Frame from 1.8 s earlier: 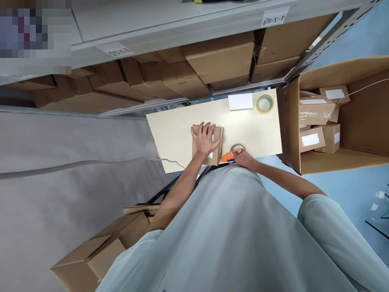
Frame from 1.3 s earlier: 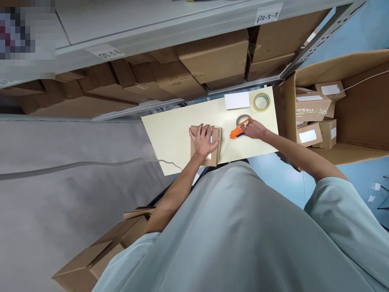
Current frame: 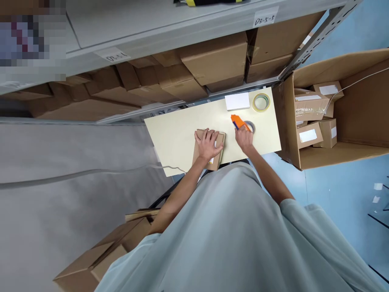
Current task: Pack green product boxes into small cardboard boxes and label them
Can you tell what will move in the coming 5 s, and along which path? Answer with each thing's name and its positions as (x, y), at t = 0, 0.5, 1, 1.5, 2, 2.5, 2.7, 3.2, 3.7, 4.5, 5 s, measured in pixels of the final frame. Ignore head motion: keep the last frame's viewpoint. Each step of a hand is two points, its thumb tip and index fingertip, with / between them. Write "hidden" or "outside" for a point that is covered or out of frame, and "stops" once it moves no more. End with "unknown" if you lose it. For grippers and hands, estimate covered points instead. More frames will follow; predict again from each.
small labeled cardboard box: (208, 149) (204, 148) (199, 153) (199, 153) (197, 151) (205, 143) (207, 142) (211, 144) (208, 140) (210, 142) (208, 147)
orange and blue tape dispenser: (241, 124) (233, 122) (199, 81) outside outside stops
left hand: (221, 143)/(219, 133) (220, 137)/(217, 126) (185, 103)/(181, 88) (131, 33)/outside (188, 134)/(176, 121) (212, 160)/(186, 150) (208, 154)/(183, 145) (204, 145)/(198, 140) (189, 142)/(193, 143) (203, 146)/(197, 137) (196, 151)/(195, 145)
right hand: (235, 129)/(241, 131) (230, 128)/(239, 127) (200, 94)/(206, 84) outside (198, 110)/(200, 97) (220, 148)/(223, 131) (220, 142)/(228, 137) (222, 139)/(229, 130) (227, 143)/(232, 134) (220, 143)/(229, 133) (226, 150)/(230, 139)

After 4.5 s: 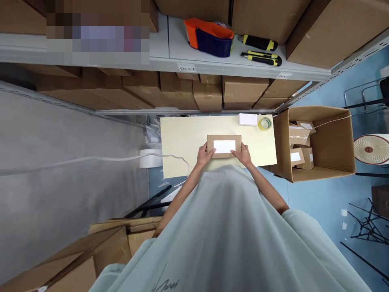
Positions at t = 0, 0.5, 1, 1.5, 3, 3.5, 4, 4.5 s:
small labeled cardboard box: (224, 146) (226, 148) (272, 148) (326, 145) (336, 144) hidden hidden hidden
left hand: (215, 150)/(209, 142) (212, 151)/(210, 147) (247, 146)/(241, 148) (301, 146)/(294, 142) (254, 182)/(250, 180) outside outside outside
right hand: (231, 150)/(238, 143) (238, 154)/(240, 147) (281, 157)/(282, 150) (327, 154)/(324, 148) (275, 163)/(267, 158) (166, 289)/(163, 277) outside outside

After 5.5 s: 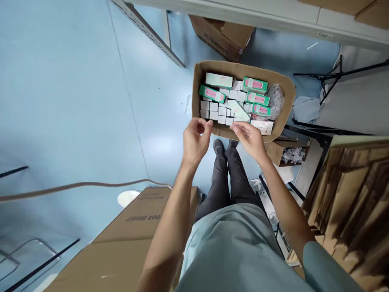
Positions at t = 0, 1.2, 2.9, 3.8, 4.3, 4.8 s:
green product box: (261, 109) (261, 109) (261, 109) (257, 112) (254, 114) (245, 117)
green product box: (212, 94) (208, 98) stops
green product box: (219, 80) (219, 80) (215, 81) (223, 103) (219, 113) (219, 113)
left hand: (212, 119)/(207, 128) (211, 107)/(211, 106) (212, 83)/(206, 74) (237, 103)/(236, 95) (249, 115)/(248, 112) (243, 114)/(237, 109)
right hand: (233, 127)/(229, 125) (214, 111)/(218, 101) (221, 82)/(226, 80) (252, 108)/(258, 109) unknown

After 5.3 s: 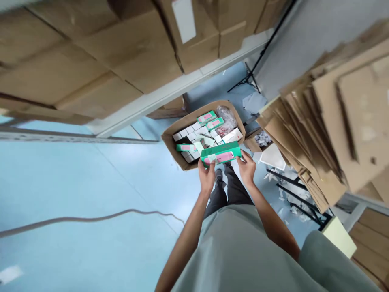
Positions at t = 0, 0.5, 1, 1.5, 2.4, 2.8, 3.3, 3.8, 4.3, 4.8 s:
green product box: (221, 154) (357, 240) outside (328, 285) (312, 262) outside outside outside outside outside
left hand: (213, 158)/(207, 155) (341, 230)/(328, 207) outside (334, 274)/(330, 267) (316, 250)/(316, 256) (354, 291)/(340, 274) outside outside outside outside
right hand: (238, 156)/(237, 149) (368, 272)/(361, 260) outside outside (309, 271)/(305, 270) outside outside outside outside outside

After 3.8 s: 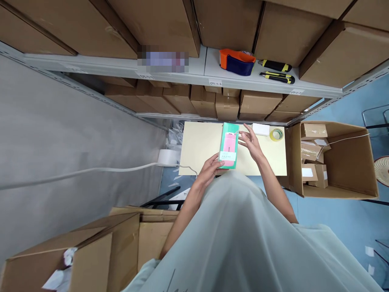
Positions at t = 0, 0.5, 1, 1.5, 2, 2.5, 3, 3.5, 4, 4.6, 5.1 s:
green product box: (229, 146) (234, 148) (234, 148) (240, 148) (248, 143) (238, 145) (224, 147) (218, 150) (225, 149) (231, 148) (233, 150)
left hand: (226, 162)/(226, 153) (222, 162)/(226, 153) (229, 165)/(225, 154) (228, 164)/(233, 158) (237, 156)/(236, 154) (229, 158)/(226, 161) (212, 160)/(209, 164) (206, 164)/(206, 164) (213, 160)/(213, 162) (220, 159)/(219, 161) (222, 161)/(223, 161)
right hand: (241, 133)/(242, 124) (240, 134)/(239, 128) (235, 136)/(238, 129) (251, 133)/(244, 129) (255, 131)/(254, 130) (245, 132)/(245, 130) (229, 134)/(232, 130) (222, 136)/(227, 132) (228, 136)/(233, 132) (234, 135)/(237, 131) (239, 136)/(235, 132)

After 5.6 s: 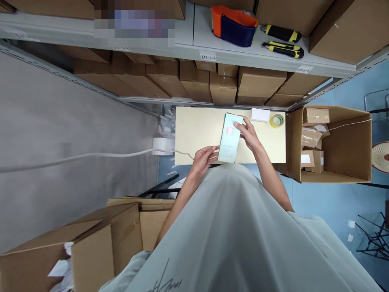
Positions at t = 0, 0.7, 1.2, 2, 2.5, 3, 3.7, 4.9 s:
green product box: (230, 138) (226, 136) (226, 136) (213, 133) (181, 126) (180, 122) stops
left hand: (216, 146)/(215, 149) (214, 147)/(215, 148) (214, 151)/(215, 145) (209, 148)/(209, 141) (183, 140)/(176, 137) unknown
right hand: (234, 122)/(235, 119) (230, 121)/(233, 117) (234, 118)/(232, 116) (216, 124)/(219, 115) (180, 117)/(185, 111) (176, 120)/(183, 111) (183, 142)/(184, 133) outside

